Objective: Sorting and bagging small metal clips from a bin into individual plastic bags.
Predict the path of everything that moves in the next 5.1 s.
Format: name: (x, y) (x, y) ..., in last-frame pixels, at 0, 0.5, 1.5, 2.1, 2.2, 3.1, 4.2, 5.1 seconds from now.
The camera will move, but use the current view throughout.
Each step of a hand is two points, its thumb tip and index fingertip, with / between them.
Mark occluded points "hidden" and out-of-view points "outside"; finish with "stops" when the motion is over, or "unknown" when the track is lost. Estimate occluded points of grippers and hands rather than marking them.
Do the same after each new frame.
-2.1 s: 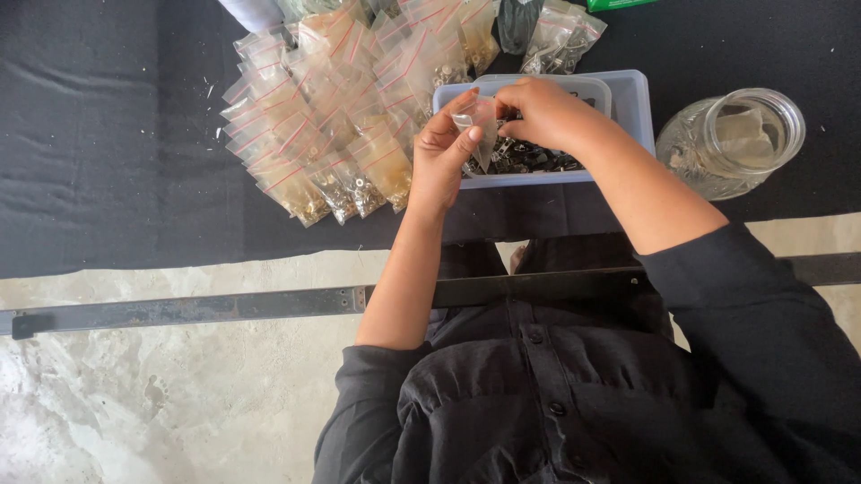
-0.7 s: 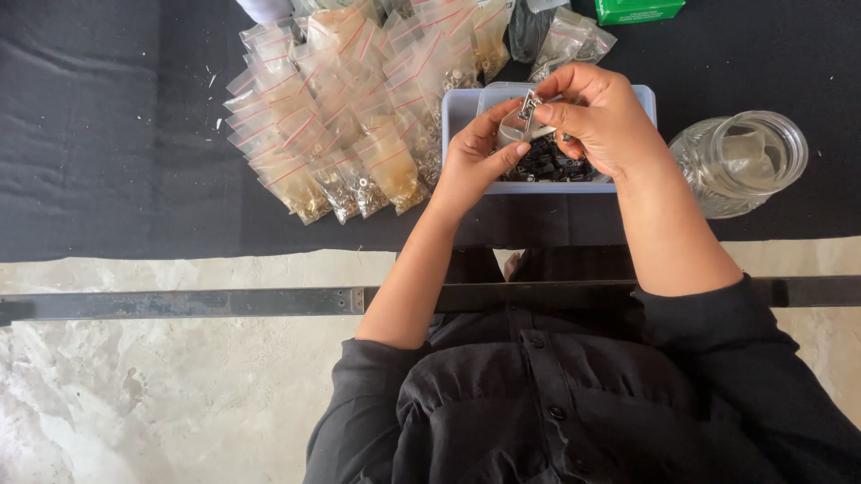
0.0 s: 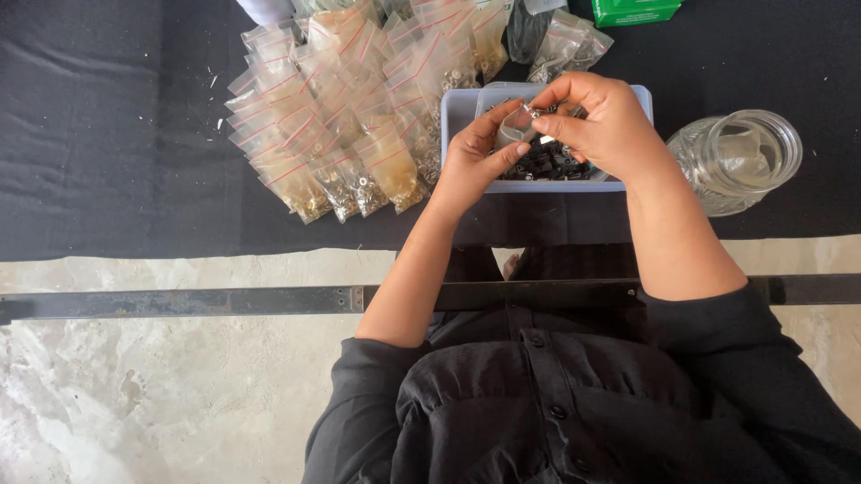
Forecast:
small clear zip bag with red seal: (515, 130) (518, 128) (521, 127) (519, 132) (519, 132) (512, 134) (498, 106) (510, 120)
first bunch of small metal clips: (537, 116) (550, 131) (551, 125) (533, 110) (532, 112) hidden hidden hidden
left hand: (525, 146)/(520, 103) (525, 146)/(521, 103) (526, 146)/(522, 103) (526, 145)/(524, 108) (526, 145)/(523, 107) (526, 144)/(517, 131) (498, 105)/(492, 66) (518, 127)/(512, 89)
right hand: (535, 121)/(536, 110) (536, 112)/(530, 109) (521, 94)/(525, 95) (545, 112)/(524, 128) (544, 116)/(524, 128) (510, 117)/(501, 123) (526, 170)/(515, 172) (566, 133)/(565, 130)

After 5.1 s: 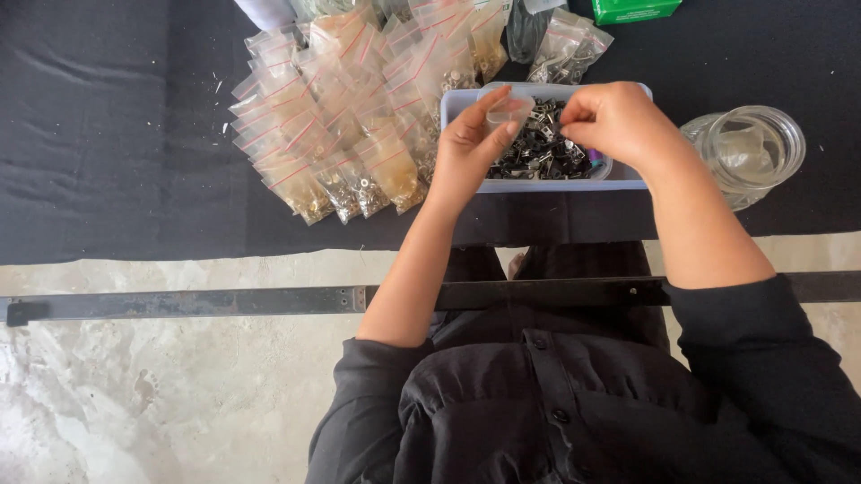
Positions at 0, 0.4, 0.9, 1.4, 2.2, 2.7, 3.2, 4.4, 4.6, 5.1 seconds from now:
small silver metal clip: hidden hidden hidden hidden (543, 109) (514, 110) hidden hidden hidden hidden
small silver metal clip: hidden hidden hidden hidden hidden hidden hidden (548, 126) (565, 122) (548, 121)
left hand: (515, 127)/(509, 90) (524, 147)/(512, 97) (510, 136)/(501, 93) (512, 141)/(498, 95) (515, 143)/(503, 93) (519, 150)/(506, 96) (512, 145)/(499, 95) (512, 142)/(501, 94) (514, 147)/(500, 97) (515, 150)/(502, 99)
right hand: (565, 133)/(563, 130) (563, 153)/(555, 144) (553, 132)/(551, 121) (553, 169)/(562, 164) (554, 111)/(558, 108) (526, 110)/(514, 109) (549, 96)/(537, 99) (551, 135)/(547, 129) (568, 125)/(561, 118) (552, 124)/(546, 117)

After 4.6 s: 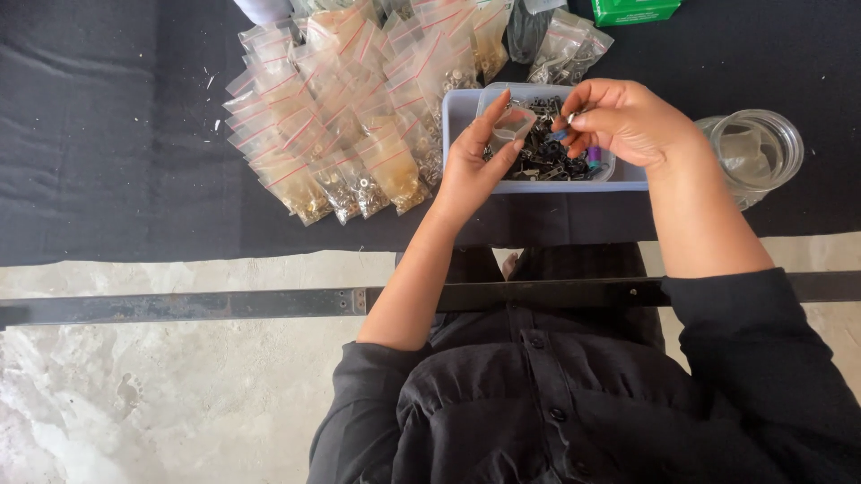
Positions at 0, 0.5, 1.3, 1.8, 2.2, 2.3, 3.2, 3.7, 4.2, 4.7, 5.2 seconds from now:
small clear zip bag with red seal: (511, 128) (514, 128) (511, 129) (521, 121) (507, 107) (500, 104) (480, 109) (475, 113) (477, 113) stops
small silver metal clip: (569, 121) (553, 120) (522, 106) hidden hidden hidden hidden hidden hidden hidden hidden
left hand: (518, 145)/(505, 94) (519, 148)/(507, 96) (521, 147)/(501, 90) (528, 150)/(511, 90) (516, 135)/(503, 89) (513, 133)/(498, 86) (495, 132)/(470, 81) (491, 135)/(467, 87) (492, 134)/(472, 84) stops
right hand: (572, 123)/(565, 116) (557, 123)/(551, 115) (527, 120)/(517, 96) (545, 96)/(537, 102) (557, 170)/(554, 164) (552, 176)/(550, 169) (509, 155)/(522, 159) (589, 81)/(591, 89) (546, 142)/(539, 131) (563, 101)/(548, 101) (534, 111)/(525, 114)

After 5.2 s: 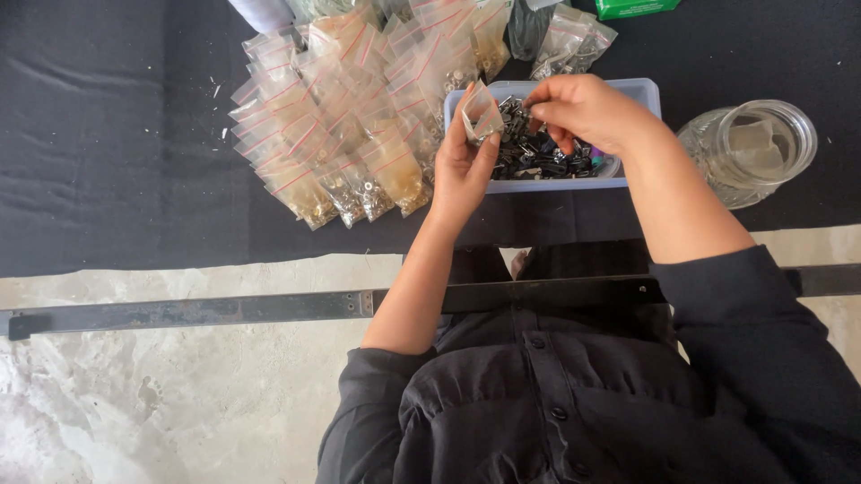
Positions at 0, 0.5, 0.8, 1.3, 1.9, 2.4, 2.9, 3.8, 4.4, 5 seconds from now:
small clear zip bag with red seal: (482, 116) (481, 117) (481, 117) (469, 115) (471, 115) (473, 116) (479, 115) (517, 123) (522, 136) (525, 139)
second bunch of small metal clips: hidden (568, 109) (558, 114) (564, 112) (572, 111) (543, 96) hidden hidden (571, 112) (543, 122)
left hand: (495, 135)/(475, 88) (496, 138)/(472, 90) (496, 138)/(473, 91) (486, 134)/(464, 92) (489, 136)/(465, 91) (490, 136)/(466, 93) (491, 135)/(470, 90) (523, 137)/(522, 97) (527, 149)/(525, 104) (532, 154)/(526, 104)
right hand: (534, 111)/(525, 114) (570, 87)/(556, 84) (562, 74)/(541, 88) (503, 143)/(515, 146) (567, 109)/(565, 105) (558, 80)/(539, 79) (518, 141)/(530, 143) (545, 146)/(550, 146) (571, 119)/(566, 121) (541, 126)/(534, 116)

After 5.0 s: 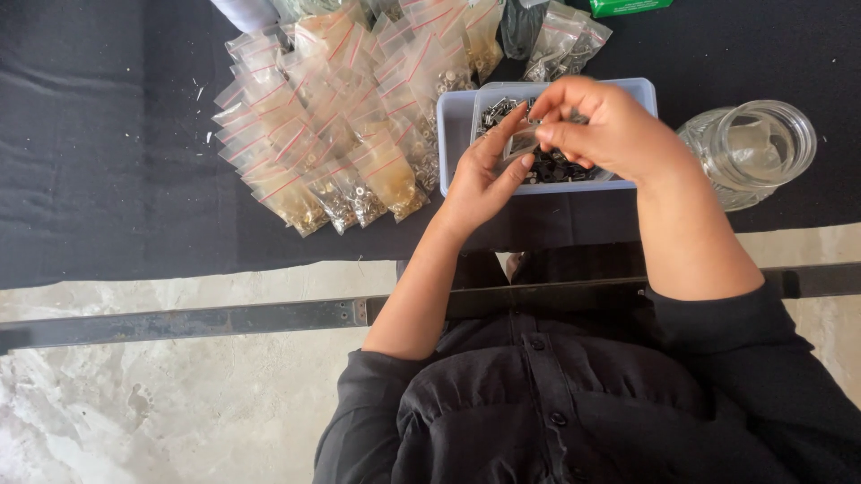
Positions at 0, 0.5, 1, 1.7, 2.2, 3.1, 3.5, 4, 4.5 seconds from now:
small clear zip bag with red seal: (522, 142) (526, 143) (532, 146) (531, 146) (530, 137) (525, 139) (524, 134) (521, 139) (581, 12)
left hand: (529, 158)/(523, 106) (516, 149)/(523, 105) (530, 157)/(520, 104) (528, 156)/(519, 105) (518, 148)/(512, 102) (515, 148)/(509, 103) (514, 149)/(506, 97) (535, 162)/(528, 117) (553, 183)/(556, 138)
right hand: (539, 130)/(531, 118) (544, 131)/(527, 121) (562, 135)/(536, 133) (551, 136)/(530, 136) (577, 93)/(557, 56) (562, 119)/(542, 119) (544, 130)/(540, 129) (543, 120)/(538, 117) outside

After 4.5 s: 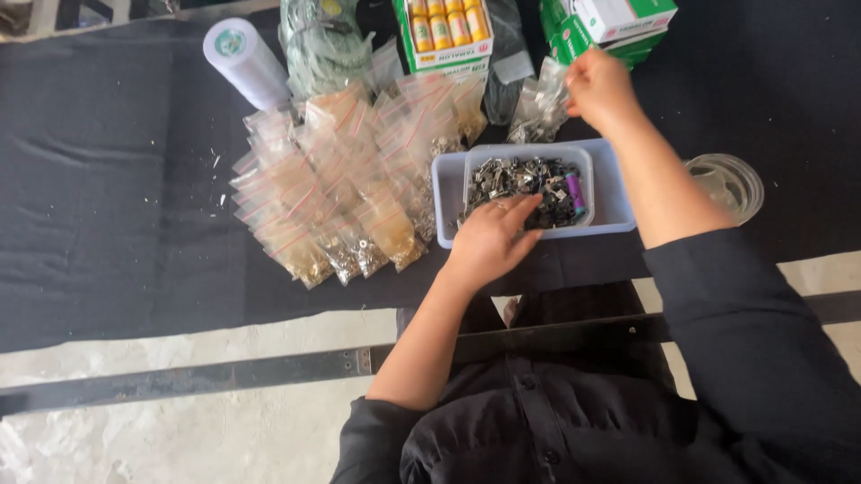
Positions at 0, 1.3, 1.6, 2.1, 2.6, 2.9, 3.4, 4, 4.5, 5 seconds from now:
small clear zip bag with red seal: (550, 91) (539, 117) stops
small translucent zip bag: (716, 191) hidden hidden (792, 162) (539, 205) (515, 214) (551, 248) (540, 250) (542, 288) (522, 324)
left hand: (538, 234)/(537, 194) (549, 235)/(548, 203) (548, 237)/(547, 204) (545, 238)/(545, 206) (548, 229)/(537, 182) (511, 210)/(526, 195) (551, 247)/(553, 236) (542, 245)/(536, 239) (561, 295)/(562, 262) (540, 347)/(554, 316)
right hand: (572, 75)/(569, 77) (728, 192)/(701, 175) (714, 206)/(711, 211) (839, 135)/(844, 136) (549, 211)/(544, 215) (536, 240)/(536, 244) (567, 230)/(560, 210) (567, 247)/(564, 231) (558, 304)/(535, 278) (548, 349)/(535, 344)

